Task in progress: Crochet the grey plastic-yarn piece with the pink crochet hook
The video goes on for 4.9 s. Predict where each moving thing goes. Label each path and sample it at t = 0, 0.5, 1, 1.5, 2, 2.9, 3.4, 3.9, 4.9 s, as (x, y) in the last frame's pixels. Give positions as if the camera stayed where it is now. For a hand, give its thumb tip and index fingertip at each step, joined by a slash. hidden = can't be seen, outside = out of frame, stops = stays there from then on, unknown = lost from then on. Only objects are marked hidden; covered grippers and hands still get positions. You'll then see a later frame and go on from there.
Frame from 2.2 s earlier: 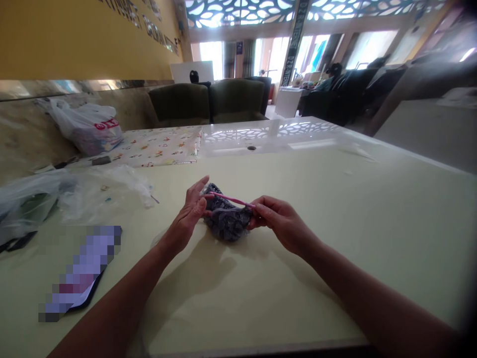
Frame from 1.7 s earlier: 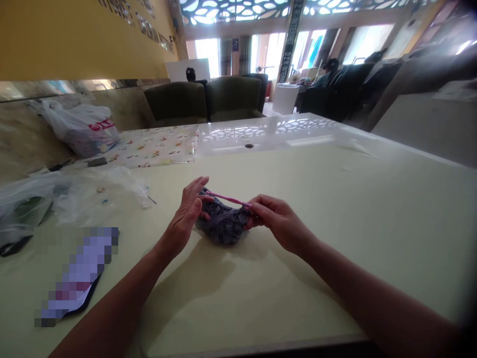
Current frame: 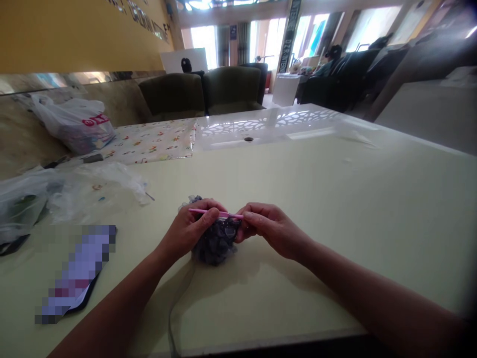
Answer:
pink crochet hook: (219, 214) (236, 212) (256, 231) (261, 219) (267, 225) (263, 231) (269, 235) (270, 244) (271, 233)
grey plastic-yarn crochet piece: (215, 239) (216, 239) (226, 255) (226, 243) (226, 255) (209, 263) (210, 265) (213, 252) (215, 253)
left hand: (221, 211)/(228, 217) (218, 205)/(218, 217) (230, 214)/(236, 223) (218, 209)/(222, 203) (225, 222)/(234, 195) (221, 235)/(234, 201) (221, 239)/(236, 206) (221, 228)/(228, 197) (218, 220)/(219, 199)
right hand: (241, 212)/(242, 226) (247, 217)/(249, 220) (241, 228)/(241, 234) (249, 216)/(242, 220) (251, 216)/(243, 216) (249, 226)/(234, 235) (248, 231)/(239, 242) (243, 233)/(237, 242) (249, 226)/(243, 234)

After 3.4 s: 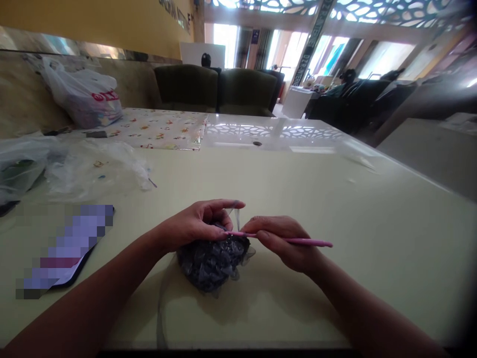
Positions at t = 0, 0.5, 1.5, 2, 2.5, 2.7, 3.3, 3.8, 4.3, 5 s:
pink crochet hook: (277, 239) (275, 247) (280, 237) (281, 217) (285, 229) (277, 247) (272, 245) (278, 245) (272, 240) (267, 249)
grey plastic-yarn crochet piece: (213, 260) (215, 247) (219, 248) (234, 246) (237, 247) (233, 262) (230, 262) (235, 255) (233, 249) (230, 260)
left hand: (228, 235)/(245, 205) (227, 224)/(237, 195) (226, 216)/(229, 195) (234, 214)/(229, 216) (230, 213)/(226, 175) (243, 229)/(227, 177) (228, 204)/(218, 172) (236, 217)/(215, 172) (208, 183)/(203, 209) (244, 226)/(230, 184)
right hand: (256, 231)/(245, 241) (249, 233)/(241, 241) (257, 226)/(250, 234) (263, 209)/(260, 219) (264, 214)/(263, 223) (255, 233)/(256, 237) (251, 233)/(248, 234) (251, 228)/(249, 231) (252, 228)/(249, 231) (249, 229)/(244, 231)

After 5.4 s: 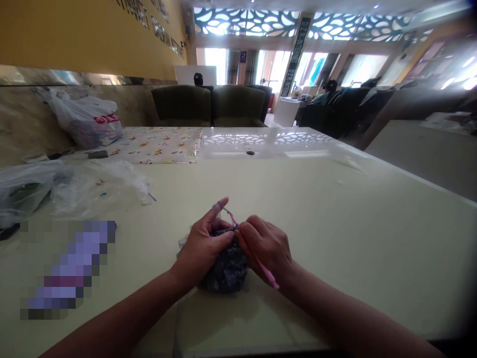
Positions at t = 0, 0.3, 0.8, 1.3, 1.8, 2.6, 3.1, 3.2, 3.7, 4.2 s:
pink crochet hook: (252, 252) (259, 257) (276, 244) (278, 239) (264, 247) (273, 243) (266, 254) (259, 261) (255, 268) (272, 240)
grey plastic-yarn crochet piece: (224, 265) (226, 274) (214, 261) (214, 259) (223, 275) (210, 263) (216, 254) (217, 256) (222, 269) (217, 263)
left hand: (238, 232)/(227, 199) (239, 235)/(235, 202) (221, 228)/(227, 203) (222, 229)/(228, 204) (239, 245)/(235, 222) (222, 235)/(225, 192) (227, 231)/(225, 191) (231, 232)/(224, 191) (234, 238)/(229, 204) (224, 232)/(224, 195)
right hand: (241, 230)/(243, 242) (243, 237)/(243, 243) (254, 233)/(252, 246) (256, 228)/(258, 245) (244, 239)/(236, 236) (252, 237)/(239, 244) (243, 237)/(240, 247) (240, 237)/(242, 249) (241, 244)/(240, 254) (250, 234)/(252, 247)

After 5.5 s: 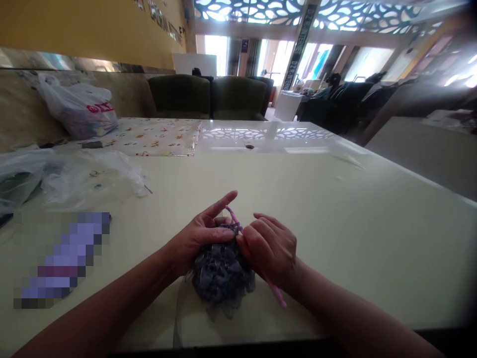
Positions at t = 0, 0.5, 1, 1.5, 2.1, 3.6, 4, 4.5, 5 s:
pink crochet hook: (256, 257) (271, 238) (266, 240) (268, 235) (269, 236) (271, 238) (267, 246) (261, 243) (255, 242)
grey plastic-yarn crochet piece: (222, 272) (207, 253) (223, 259) (223, 260) (211, 256) (211, 263) (227, 268) (225, 270) (222, 271)
left hand: (233, 233)/(235, 194) (216, 222)/(226, 193) (232, 222)/(244, 213) (228, 233)/(230, 193) (217, 224)/(222, 185) (216, 225)/(223, 189) (231, 238)/(235, 196) (238, 238)/(226, 190) (239, 233)/(224, 189)
right hand: (241, 235)/(244, 246) (251, 228)/(252, 242) (245, 225)/(237, 226) (247, 224)/(241, 229) (247, 226)/(237, 235) (246, 229)/(245, 241) (241, 230)/(241, 231) (238, 231)/(238, 236) (235, 233)/(242, 247)

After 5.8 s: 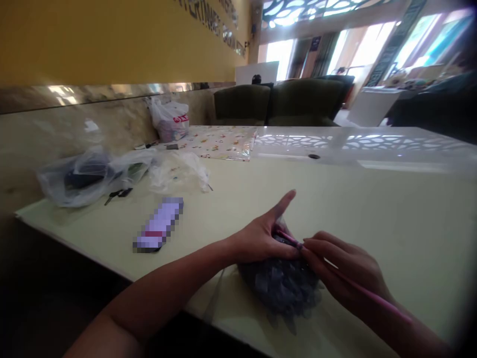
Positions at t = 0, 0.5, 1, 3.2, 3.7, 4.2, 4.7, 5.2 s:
pink crochet hook: (337, 272) (322, 282) (346, 275) hidden hidden (316, 244) (332, 241) (330, 240)
grey plastic-yarn crochet piece: (283, 278) (282, 271) (271, 263) (271, 252) (263, 248) (273, 252) (277, 250) (269, 249)
left hand: (306, 259)/(290, 191) (303, 250)/(294, 197) (286, 233)/(292, 195) (294, 233)/(296, 235) (292, 238)/(290, 210) (279, 226)/(290, 215) (281, 225)/(281, 201) (276, 228)/(280, 198)

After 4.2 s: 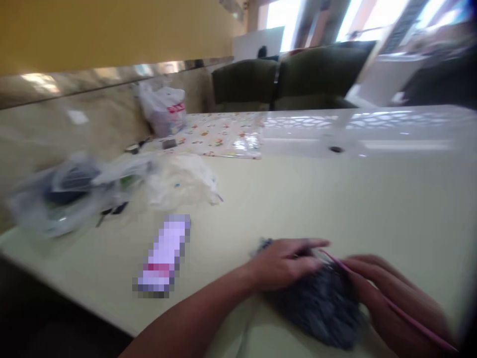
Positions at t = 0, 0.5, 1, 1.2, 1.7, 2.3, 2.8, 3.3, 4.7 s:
pink crochet hook: (384, 298) (430, 316) (423, 311) (426, 318) (421, 328) (393, 349) (444, 339) (407, 302) (381, 335)
grey plastic-yarn crochet piece: (317, 300) (334, 313) (321, 312) (320, 318) (316, 312) (331, 335) (333, 326) (326, 312) (331, 338)
left hand: (324, 267)/(332, 244) (333, 273)/(317, 224) (326, 277)/(317, 222) (329, 281)/(320, 227) (317, 271)/(322, 226) (349, 290)/(325, 237) (331, 270)/(319, 224) (328, 272)/(328, 233) (344, 290)/(316, 228)
right hand: (344, 274)/(334, 270) (372, 277)/(354, 278) (368, 284)/(351, 285) (372, 291)/(350, 293) (364, 292)/(339, 291) (355, 292)/(357, 311) (376, 298)/(367, 306) (366, 284)/(362, 298) (346, 286)/(354, 311)

